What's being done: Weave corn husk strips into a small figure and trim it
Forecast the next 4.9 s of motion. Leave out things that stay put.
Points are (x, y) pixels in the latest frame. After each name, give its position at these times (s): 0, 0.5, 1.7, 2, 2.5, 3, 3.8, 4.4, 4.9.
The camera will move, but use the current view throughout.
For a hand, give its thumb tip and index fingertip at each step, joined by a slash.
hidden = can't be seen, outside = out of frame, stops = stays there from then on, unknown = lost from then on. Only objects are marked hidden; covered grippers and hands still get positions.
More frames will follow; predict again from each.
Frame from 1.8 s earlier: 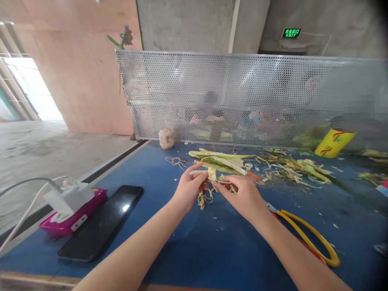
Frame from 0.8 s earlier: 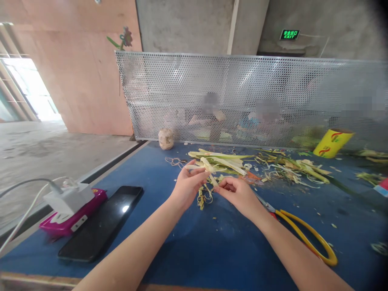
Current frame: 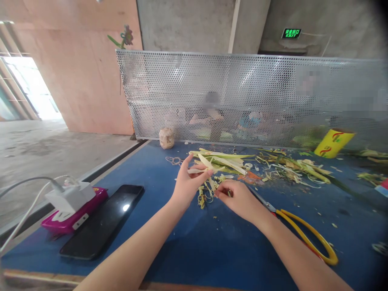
pale woven corn husk figure: (211, 178) (219, 182) (221, 180) (217, 179) (220, 182) stops
left hand: (213, 171)/(195, 155) (227, 189)/(213, 162) (220, 182)/(205, 160) (220, 184)/(207, 161) (219, 182)/(205, 160) (217, 184)/(202, 157) (219, 184)/(209, 153) (220, 189)/(211, 155) (219, 178)/(194, 151)
right hand: (216, 193)/(217, 199) (222, 180)/(222, 183) (226, 180)/(222, 175) (221, 183)/(217, 180) (221, 183)/(214, 181) (217, 188)/(223, 191) (223, 178)/(228, 182) (221, 181)/(223, 183) (221, 179)/(223, 183)

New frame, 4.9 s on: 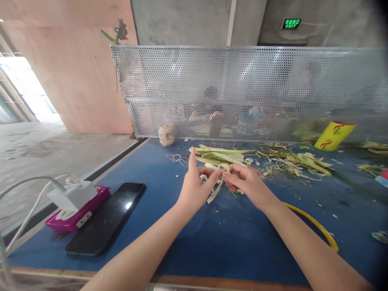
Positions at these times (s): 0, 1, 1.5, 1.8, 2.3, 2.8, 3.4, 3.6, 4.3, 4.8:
left hand: (220, 172)/(193, 147) (223, 175)/(195, 152) (218, 180)/(197, 146) (219, 179)/(198, 149) (224, 176)/(202, 151) (219, 172)/(190, 150) (226, 181)/(194, 153) (226, 182)/(197, 153) (220, 175)/(194, 149) (222, 180)/(192, 145)
right hand: (221, 174)/(223, 178) (222, 172)/(222, 169) (222, 174)/(223, 166) (223, 173)/(224, 165) (223, 175)/(222, 165) (222, 176)/(219, 175) (222, 172)/(225, 174) (225, 169)/(228, 172) (216, 178)/(212, 182) (216, 177)/(217, 179)

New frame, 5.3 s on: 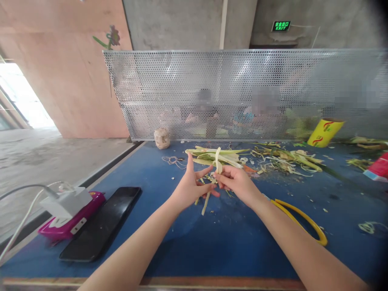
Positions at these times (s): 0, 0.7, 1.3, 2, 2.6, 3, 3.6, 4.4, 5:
pale woven corn husk figure: (216, 173) (214, 176) (215, 176) (213, 179) (212, 174) (213, 175) (210, 176) (210, 178) (215, 173)
left hand: (218, 184)/(188, 153) (208, 170)/(184, 156) (219, 180)/(201, 157) (218, 182)/(192, 154) (212, 172)/(187, 154) (215, 176)/(189, 155) (212, 173)/(196, 158) (214, 180)/(196, 154) (213, 175)/(194, 156)
right hand: (214, 173)/(213, 178) (215, 171)/(218, 182) (214, 174)/(215, 175) (217, 175)/(217, 167) (218, 173)/(216, 170) (216, 173)/(213, 172) (217, 182)/(212, 172) (212, 174)/(203, 174) (216, 170)/(208, 170)

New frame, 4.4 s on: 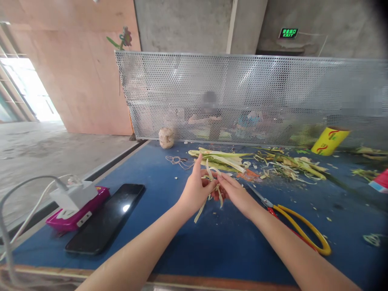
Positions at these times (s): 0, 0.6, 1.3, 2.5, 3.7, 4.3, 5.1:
left hand: (218, 181)/(201, 154) (217, 177)/(198, 157) (217, 176)/(197, 157) (217, 176)/(193, 161) (218, 177)/(206, 163) (217, 177)/(201, 159) (220, 182)/(204, 158)
right hand: (216, 175)/(206, 175) (221, 172)/(212, 171) (219, 175)/(211, 176) (224, 173)/(221, 170) (216, 188)/(212, 190) (218, 179)/(217, 178) (221, 172)/(227, 182)

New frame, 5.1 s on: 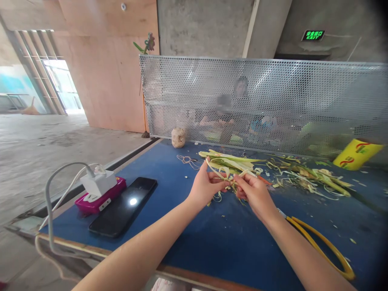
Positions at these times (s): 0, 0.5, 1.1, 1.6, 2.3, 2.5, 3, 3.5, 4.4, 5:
pale woven corn husk figure: (230, 179) (230, 178) (222, 176) (225, 179) (226, 177) (225, 180) (229, 182) stops
left hand: (232, 185)/(216, 159) (231, 185)/(214, 155) (224, 178)/(208, 156) (227, 185)/(204, 155) (228, 183)/(205, 155) (224, 182)/(201, 155) (226, 190)/(213, 157) (233, 196)/(218, 159) (232, 187)/(232, 171) (232, 188)/(222, 165)
right hand: (234, 174)/(239, 185) (231, 176)/(235, 189) (225, 186)/(224, 188) (233, 181)/(229, 182) (233, 180)/(232, 179) (232, 189)/(227, 182) (231, 186)/(226, 185) (233, 183)/(230, 175) (237, 181)/(230, 180) (234, 184)/(228, 184)

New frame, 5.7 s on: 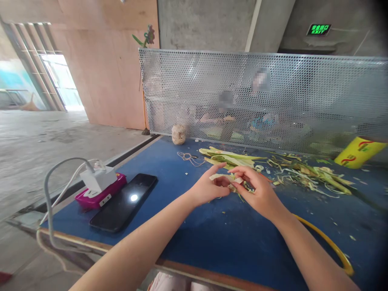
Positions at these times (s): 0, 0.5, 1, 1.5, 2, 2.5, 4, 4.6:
pale woven corn husk figure: (230, 179) (228, 180) (230, 182) (228, 181) (229, 179) (231, 179) (238, 176) (235, 175)
left hand: (230, 193)/(229, 166) (232, 196)/(228, 165) (228, 195)/(230, 164) (229, 194)/(229, 165) (234, 191)/(230, 161) (240, 192)/(233, 159) (236, 189)/(219, 153) (230, 171)/(208, 150)
right hand: (236, 182)/(231, 174) (235, 184)/(229, 173) (234, 184)/(229, 172) (234, 185)/(228, 174) (234, 183)/(230, 174) (235, 182)/(233, 174) (236, 173)/(235, 174) (233, 175)/(234, 179)

